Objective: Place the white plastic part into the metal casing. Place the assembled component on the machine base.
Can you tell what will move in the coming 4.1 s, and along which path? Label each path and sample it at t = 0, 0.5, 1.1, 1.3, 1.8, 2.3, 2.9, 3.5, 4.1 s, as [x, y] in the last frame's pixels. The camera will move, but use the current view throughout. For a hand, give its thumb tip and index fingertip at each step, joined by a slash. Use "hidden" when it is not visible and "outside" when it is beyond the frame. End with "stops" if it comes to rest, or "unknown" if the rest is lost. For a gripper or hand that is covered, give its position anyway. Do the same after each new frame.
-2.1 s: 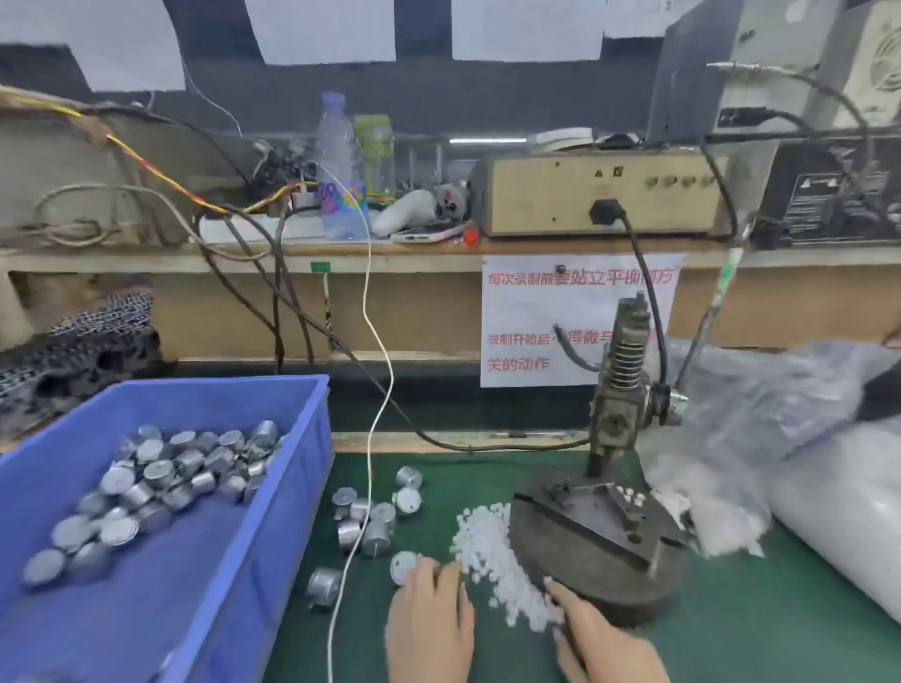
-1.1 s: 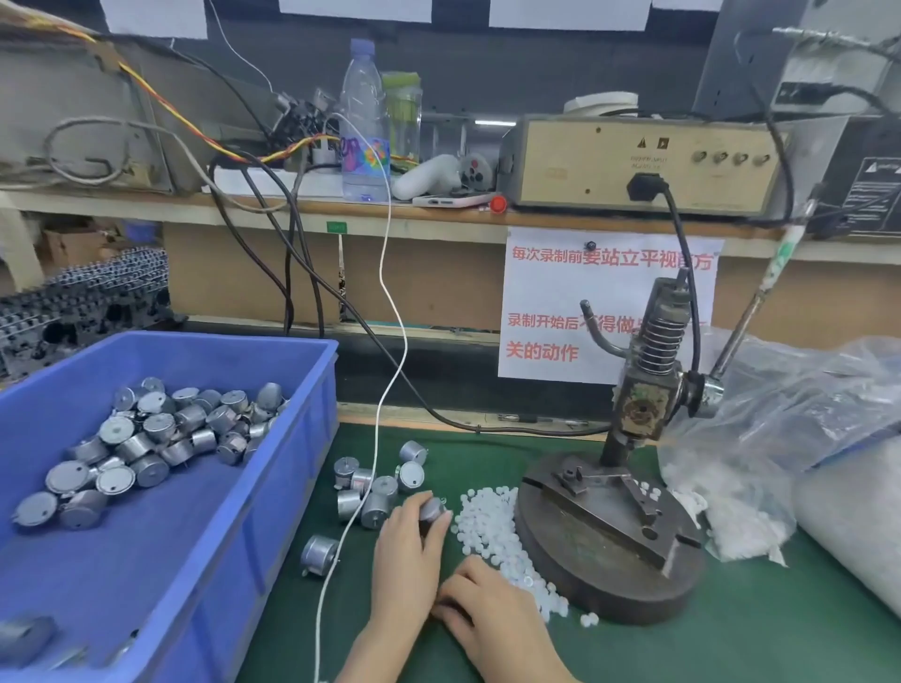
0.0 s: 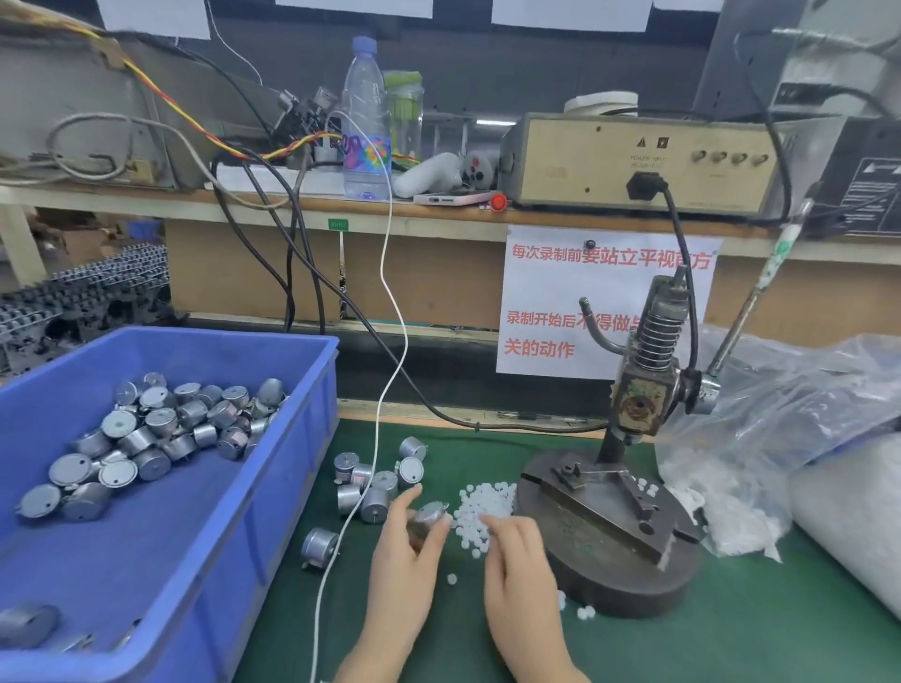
round metal casing: [427, 521] [477, 555] [461, 567] [458, 569] hidden hidden [485, 544] [469, 564] [614, 483]
left hand: [447, 516]/[430, 485] [460, 570]/[488, 532] [398, 548]/[421, 523] [398, 550]/[426, 527] [405, 552]/[431, 540] [411, 548]/[438, 545] [489, 562]/[489, 530] [464, 525]/[482, 556] [480, 558]/[491, 574]
right hand: [487, 545]/[471, 522] [456, 562]/[463, 537] [460, 547]/[456, 501] [460, 546]/[453, 499] [442, 557]/[445, 503] [434, 556]/[438, 503] [493, 526]/[481, 500] [449, 576]/[441, 539] [588, 485]/[617, 472]

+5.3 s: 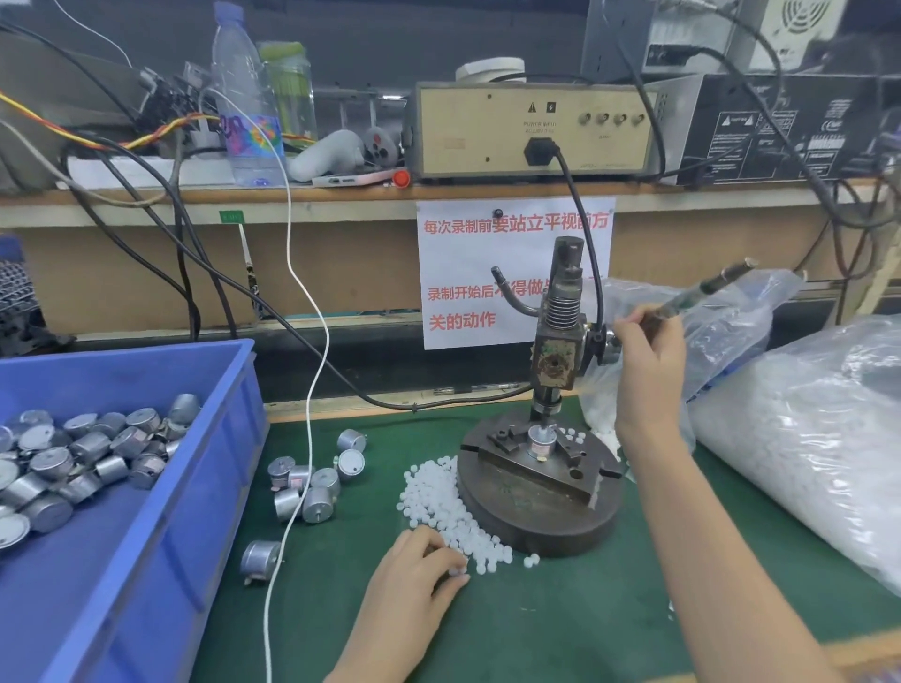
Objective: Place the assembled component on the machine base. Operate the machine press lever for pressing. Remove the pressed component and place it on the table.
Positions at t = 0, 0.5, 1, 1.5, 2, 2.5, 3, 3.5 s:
round metal casing: [542, 441] [538, 438] [577, 546] [603, 573] stops
metal press lever: [686, 300] [644, 243] stops
left hand: [472, 568]/[470, 561] [454, 545]/[452, 543] [430, 546]/[430, 553] [406, 538]/[400, 549] unknown
right hand: [614, 320]/[625, 318] [526, 432]/[542, 412] [548, 567]/[561, 531] [480, 567]/[492, 523] unknown

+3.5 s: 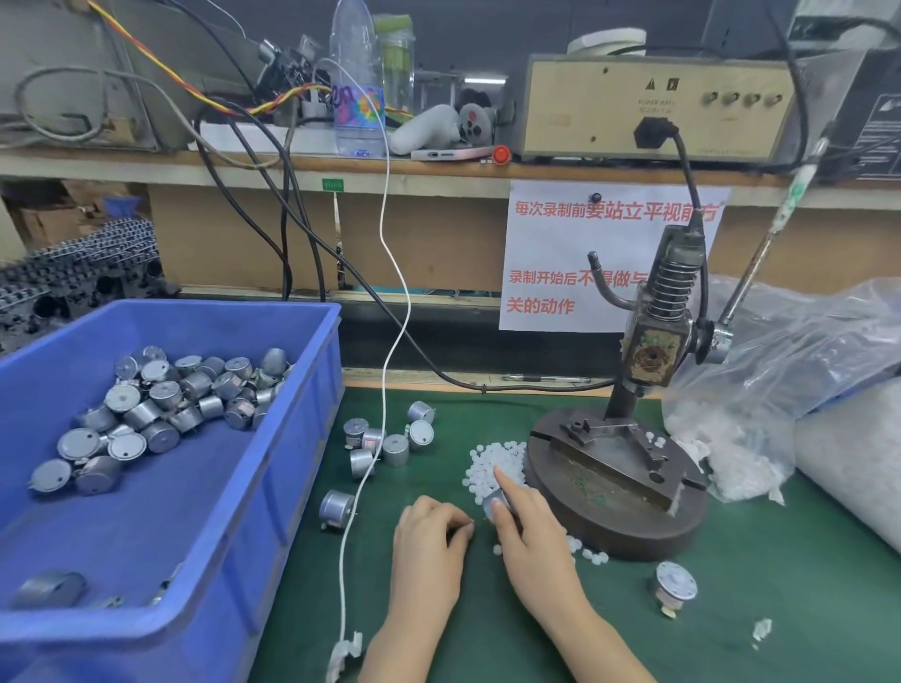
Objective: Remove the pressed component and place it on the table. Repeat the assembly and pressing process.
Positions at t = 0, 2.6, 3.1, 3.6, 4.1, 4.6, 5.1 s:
metal press lever: [769, 237] [769, 237] [769, 237] [769, 237] [769, 237] [769, 237] [807, 265]

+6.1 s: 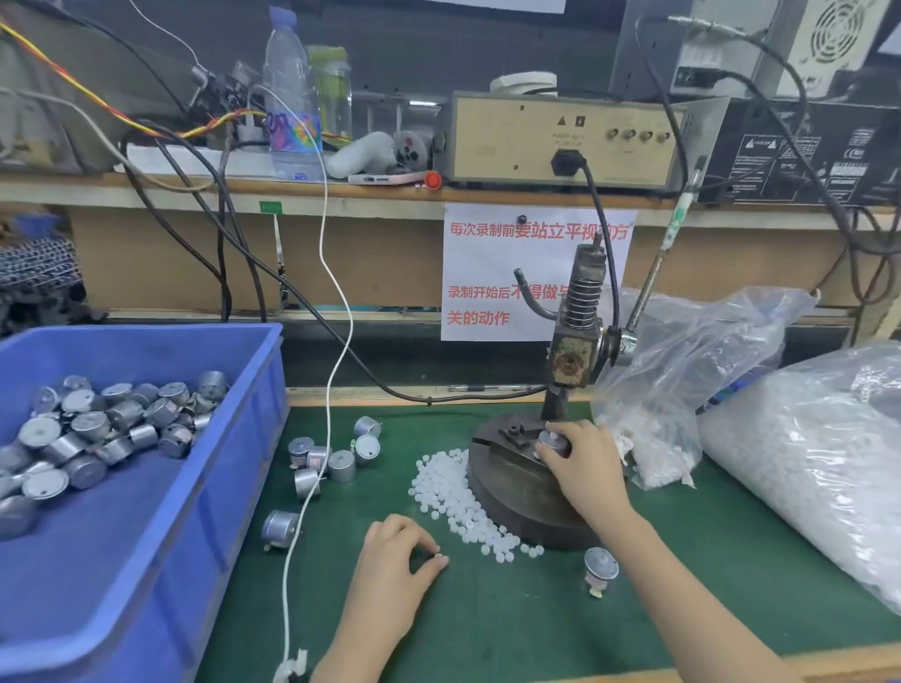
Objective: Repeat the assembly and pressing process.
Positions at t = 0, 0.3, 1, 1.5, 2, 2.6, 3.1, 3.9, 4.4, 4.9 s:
round metal casing: [552, 442] [555, 502] [579, 563] stops
round metal casing: [365, 448] [365, 448] [365, 448] [364, 449] [412, 451] [453, 517] [436, 532] [430, 535] [420, 535] [409, 537]
left hand: [451, 553]/[441, 557] [447, 550]/[441, 558] [436, 537]/[437, 536] [435, 538]/[432, 543] [436, 532]/[435, 529] [431, 529]/[432, 523] [387, 545]/[417, 514] [376, 546]/[411, 518] [377, 547]/[410, 519] [379, 546]/[410, 527]
right hand: [541, 438]/[548, 419] [533, 502]/[536, 477] [472, 543]/[467, 512] [363, 463]/[356, 428] [403, 449]/[408, 428] [455, 505]/[448, 467] [435, 517]/[428, 479] [430, 523]/[421, 480] [416, 528]/[411, 482] [406, 530]/[404, 485]

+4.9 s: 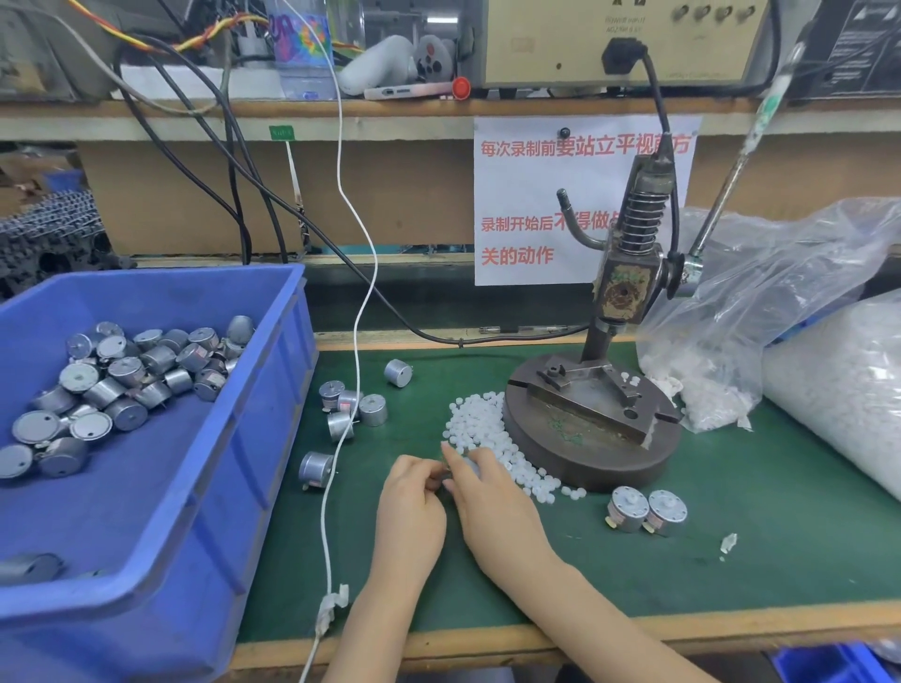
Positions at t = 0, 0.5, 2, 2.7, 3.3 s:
round metal casing: [446, 479] [506, 459] [596, 379] stops
metal press lever: [742, 158] [742, 158] [741, 158] [787, 227] [742, 161]
left hand: [416, 487]/[446, 469] [419, 487]/[453, 469] [423, 484]/[459, 479] [424, 479]/[455, 477] [515, 507]/[514, 454]
right hand: [443, 472]/[439, 429] [477, 458]/[504, 451] [670, 284]/[724, 245] [693, 247]/[713, 250] [594, 373]/[606, 340]

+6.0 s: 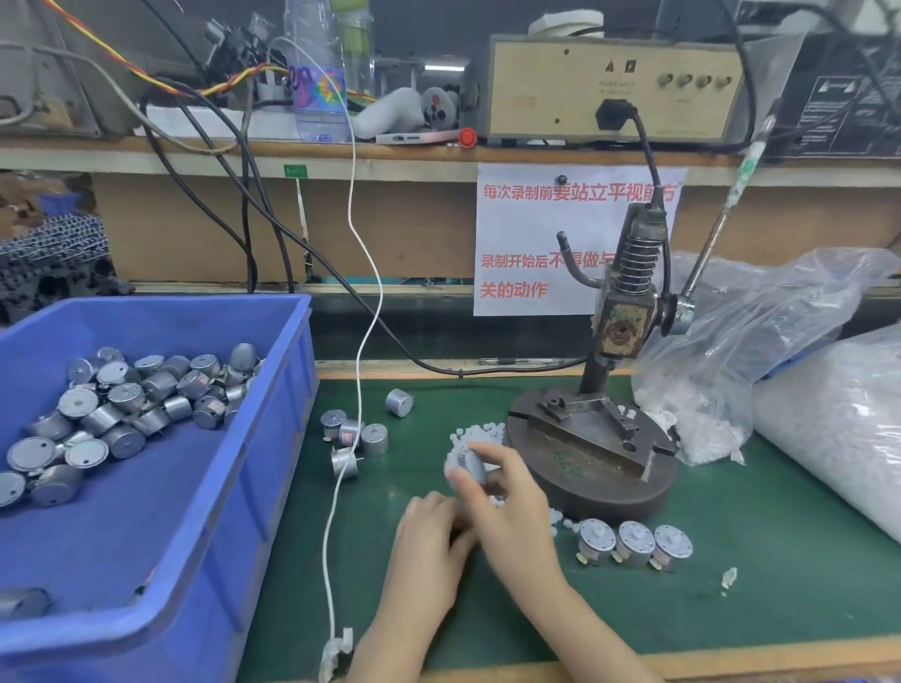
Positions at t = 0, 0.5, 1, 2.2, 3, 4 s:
round metal casing: hidden [497, 499] [476, 505] [492, 489] [578, 405] [602, 416]

